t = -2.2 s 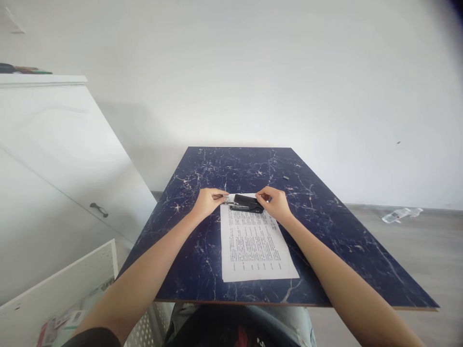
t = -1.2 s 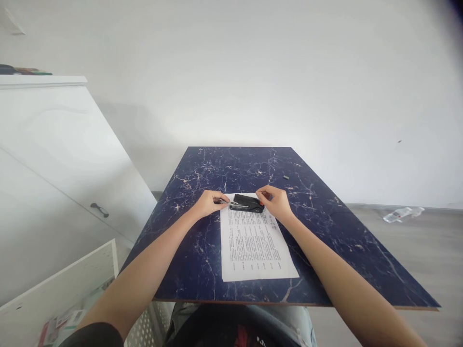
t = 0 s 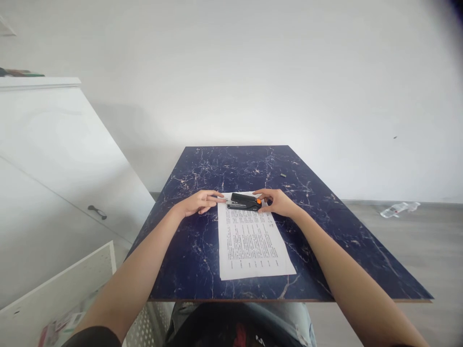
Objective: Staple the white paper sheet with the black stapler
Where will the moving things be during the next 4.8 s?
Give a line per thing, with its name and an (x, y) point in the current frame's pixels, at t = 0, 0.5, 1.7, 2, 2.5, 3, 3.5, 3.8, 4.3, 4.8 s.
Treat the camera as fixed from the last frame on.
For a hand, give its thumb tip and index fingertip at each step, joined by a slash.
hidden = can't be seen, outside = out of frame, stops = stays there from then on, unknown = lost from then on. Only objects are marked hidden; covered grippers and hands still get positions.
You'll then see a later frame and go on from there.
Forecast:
black stapler: (245, 202) (245, 204) (244, 202) (247, 201) (244, 205) (299, 209) (324, 210) stops
white printed paper sheet: (252, 238) (257, 241) (255, 240) (254, 240) (249, 238) (303, 242) (331, 243) stops
left hand: (215, 202)/(223, 196) (215, 201)/(228, 193) (226, 204)/(230, 201) (226, 205)/(231, 203) (219, 199)/(229, 199) (217, 199)/(228, 200) (222, 200)/(229, 201) (237, 204)/(236, 206) stops
right hand: (259, 211)/(254, 195) (260, 210)/(255, 195) (245, 210)/(242, 197) (249, 207)/(249, 200) (247, 214)/(244, 205) (299, 217)/(298, 211) (320, 189)/(318, 189) (243, 203)/(246, 207) (239, 203)/(239, 206) (239, 202)/(239, 206)

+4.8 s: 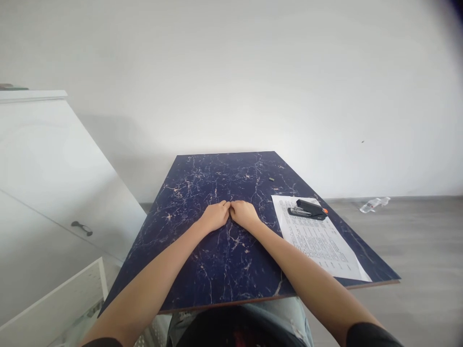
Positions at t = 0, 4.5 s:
black stapler: (308, 210) (195, 211)
white printed paper sheet: (317, 240) (191, 243)
right hand: (233, 208)/(233, 212) (200, 220)/(202, 212)

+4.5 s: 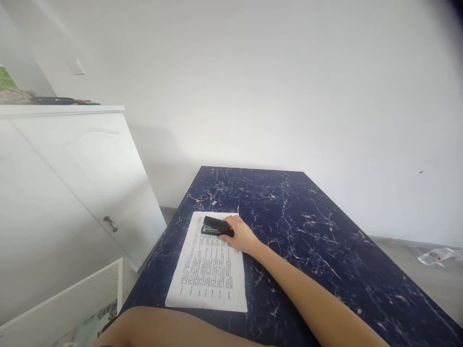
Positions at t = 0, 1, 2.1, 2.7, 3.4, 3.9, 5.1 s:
black stapler: (217, 227) (266, 234) (265, 234) (267, 229) (272, 222) (267, 230) (269, 231)
white printed paper sheet: (210, 262) (265, 266) (267, 272) stops
right hand: (221, 237)/(223, 229) (269, 240)/(273, 236) (278, 224)/(281, 235) (270, 234)/(271, 231) (279, 227)/(276, 219) (269, 237)/(270, 227) (312, 208)/(311, 209)

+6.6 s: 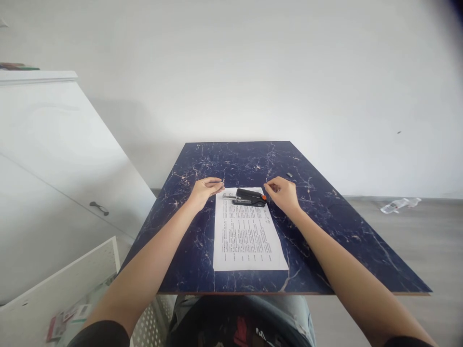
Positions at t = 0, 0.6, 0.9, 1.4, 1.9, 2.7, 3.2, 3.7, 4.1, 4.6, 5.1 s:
left hand: (223, 184)/(221, 181) (232, 198)/(234, 197) (233, 200)/(235, 198) (232, 196)/(233, 197) (226, 185)/(224, 182) (226, 185)/(224, 183) (230, 193)/(229, 189) (232, 198)/(234, 197) stops

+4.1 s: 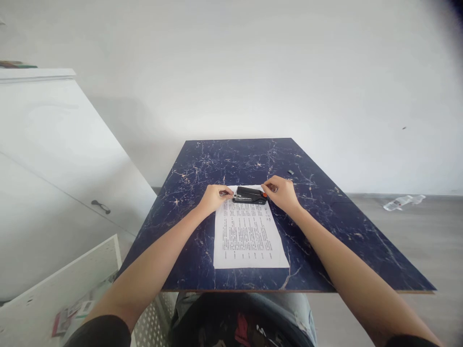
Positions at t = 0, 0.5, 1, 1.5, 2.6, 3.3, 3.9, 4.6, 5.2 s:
black stapler: (250, 195) (250, 195) (250, 195) (251, 195) (248, 195) (274, 184) (271, 189) stops
white printed paper sheet: (247, 228) (247, 228) (247, 228) (247, 228) (253, 230) (239, 238) (239, 240) (238, 241) (243, 240)
left hand: (233, 196)/(235, 196) (233, 196)/(235, 195) (233, 198)/(234, 197) (225, 196)/(226, 191) (231, 190)/(233, 187) (234, 200)/(237, 191) (237, 202)/(243, 196) stops
right hand: (265, 186)/(265, 190) (265, 185)/(265, 190) (265, 186)/(265, 190) (260, 204)/(258, 193) (249, 197)/(246, 190) (276, 187)/(272, 181) (272, 192)/(266, 187) (274, 192)/(267, 187) (270, 194)/(262, 189)

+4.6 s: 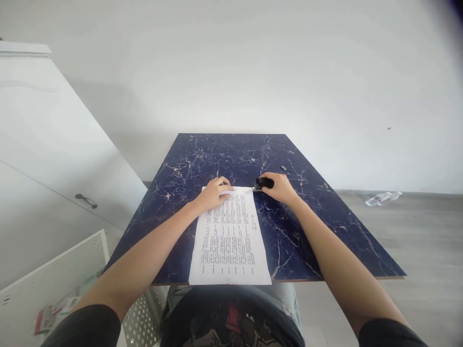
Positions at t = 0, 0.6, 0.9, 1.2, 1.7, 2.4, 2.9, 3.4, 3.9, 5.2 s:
black stapler: (264, 184) (262, 185) (255, 184) (255, 184) (253, 184) (254, 184) (255, 185) (254, 181) (265, 180) (240, 193)
white printed paper sheet: (229, 235) (235, 234) (237, 234) (236, 234) (237, 234) (237, 234) (236, 235) (236, 236) (236, 236) (240, 234)
left hand: (229, 194)/(235, 192) (231, 193)/(237, 191) (231, 193)/(237, 191) (232, 193)/(237, 191) (231, 193)/(237, 191) (231, 193)/(237, 191) (230, 193)/(236, 191) (230, 194)/(236, 191) (234, 198)/(236, 192) (218, 180)/(221, 184)
right hand: (266, 187)/(259, 182) (262, 189)/(255, 184) (255, 188)/(249, 183) (255, 188)/(248, 182) (252, 177)/(248, 172) (248, 178)/(250, 184) (245, 180)/(249, 184) (250, 174)/(250, 180) (264, 182)/(259, 174) (257, 176)/(260, 190)

